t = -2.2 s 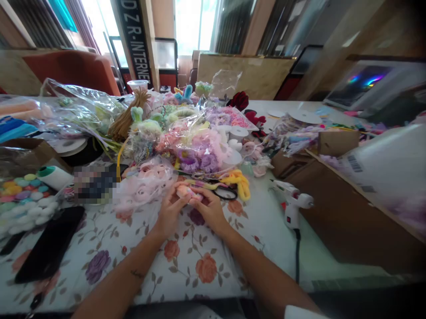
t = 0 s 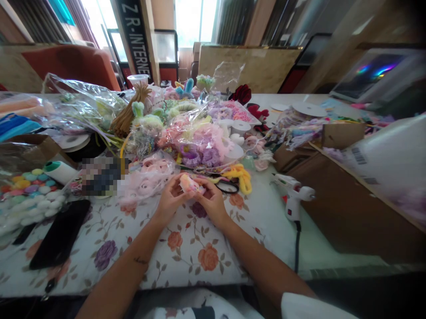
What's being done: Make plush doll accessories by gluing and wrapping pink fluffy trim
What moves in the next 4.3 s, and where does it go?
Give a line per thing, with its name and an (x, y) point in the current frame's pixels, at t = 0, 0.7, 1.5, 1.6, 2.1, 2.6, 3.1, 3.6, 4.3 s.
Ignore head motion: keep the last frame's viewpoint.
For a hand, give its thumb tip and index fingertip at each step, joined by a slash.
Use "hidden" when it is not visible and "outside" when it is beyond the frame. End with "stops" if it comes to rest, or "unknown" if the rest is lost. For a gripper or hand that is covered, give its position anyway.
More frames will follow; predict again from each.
small doll head with pink fluffy trim: (190, 185) (188, 191) (185, 192) (185, 192) (183, 195) (184, 192) (188, 190) (185, 187) (184, 189)
left hand: (193, 191)/(187, 175) (179, 180)/(181, 179) (175, 179)/(185, 176) (172, 177)/(185, 175) (174, 181)/(186, 178) (173, 179)/(187, 177) (191, 197)/(187, 177) (191, 197)/(184, 179) (183, 191)/(185, 179)
right hand: (193, 192)/(194, 180) (185, 201)/(190, 188) (183, 203)/(188, 187) (184, 204)/(188, 187) (182, 206)/(188, 185) (182, 203)/(190, 185) (189, 195)/(193, 182) (191, 192)/(195, 186) (186, 208)/(178, 204)

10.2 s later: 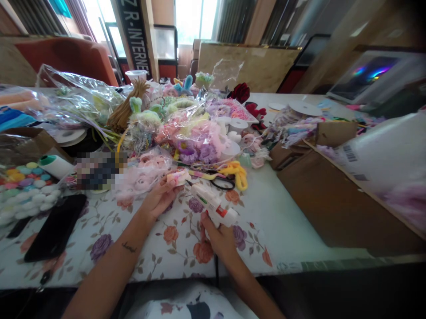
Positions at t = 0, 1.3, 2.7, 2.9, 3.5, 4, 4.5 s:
small doll head with pink fluffy trim: (178, 177) (174, 175) (178, 183) (182, 186) (183, 187) (185, 188) (187, 190)
white hot glue gun: (214, 205) (245, 202) (290, 189) stops
left hand: (176, 181)/(176, 173) (168, 176)/(168, 168) (178, 183)/(181, 175) (183, 188)/(183, 179) (183, 190)/(185, 177) (184, 194)/(185, 174) (183, 194)/(186, 175)
right hand: (203, 213)/(203, 226) (232, 208)/(227, 206) (180, 200)/(174, 198) (181, 203)/(176, 201) (186, 204)/(183, 201) (190, 210)/(185, 213) (199, 198)/(200, 192)

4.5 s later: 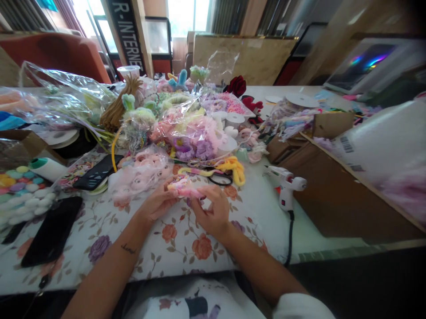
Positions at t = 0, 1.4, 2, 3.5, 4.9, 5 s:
left hand: (180, 192)/(182, 173) (178, 180)/(183, 180) (175, 179)/(179, 176) (183, 190)/(182, 172) (175, 182)/(179, 172) (173, 177)/(178, 172)
right hand: (195, 196)/(195, 189) (193, 181)/(195, 178) (190, 182)/(189, 179) (185, 190)/(192, 178) stops

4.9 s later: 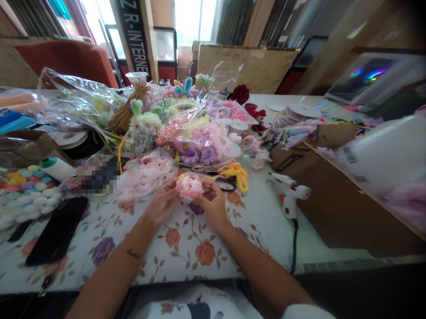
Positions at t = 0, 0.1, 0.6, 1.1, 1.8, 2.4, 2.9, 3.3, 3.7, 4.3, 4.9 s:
left hand: (181, 186)/(184, 177) (179, 181)/(184, 176) (181, 181)/(185, 177) (185, 186)/(189, 175) (191, 199)/(191, 181) (191, 199)/(189, 182) (187, 197)/(189, 183) (191, 195)/(191, 180) (193, 196)/(188, 180) (192, 199)/(186, 177) (186, 188)/(188, 182)
right hand: (192, 193)/(200, 182) (191, 194)/(200, 182) (192, 192)/(200, 182) (195, 189)/(201, 181) (193, 197)/(196, 183) (195, 194)/(198, 184) (198, 190)/(200, 183) (197, 187)/(198, 180) (194, 189)/(195, 184) (196, 194)/(194, 193) (185, 206)/(178, 204)

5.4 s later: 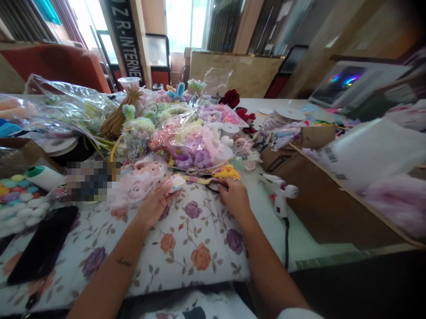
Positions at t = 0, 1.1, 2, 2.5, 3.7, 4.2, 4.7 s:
small doll head with pink fluffy trim: (174, 183) (169, 180) (172, 181) (172, 181) (166, 181) stops
black-handled scissors: (211, 184) (203, 200) (203, 195) (218, 186) (197, 207) (186, 211) (186, 211)
yellow fluffy trim bundle: (228, 173) (228, 173) (228, 173) (226, 179) (223, 182) stops
pink and yellow fluffy strand: (196, 180) (191, 188) hidden hidden hidden hidden hidden
left hand: (171, 184)/(173, 180) (163, 180)/(165, 178) (171, 184)/(170, 178) (167, 182)/(167, 179) (162, 184)/(165, 173) stops
right hand: (219, 184)/(216, 182) (201, 189)/(201, 192) (203, 200)/(207, 191) (219, 186)/(218, 192) (215, 203)/(202, 222) (199, 212)/(200, 230) (198, 212)/(200, 229)

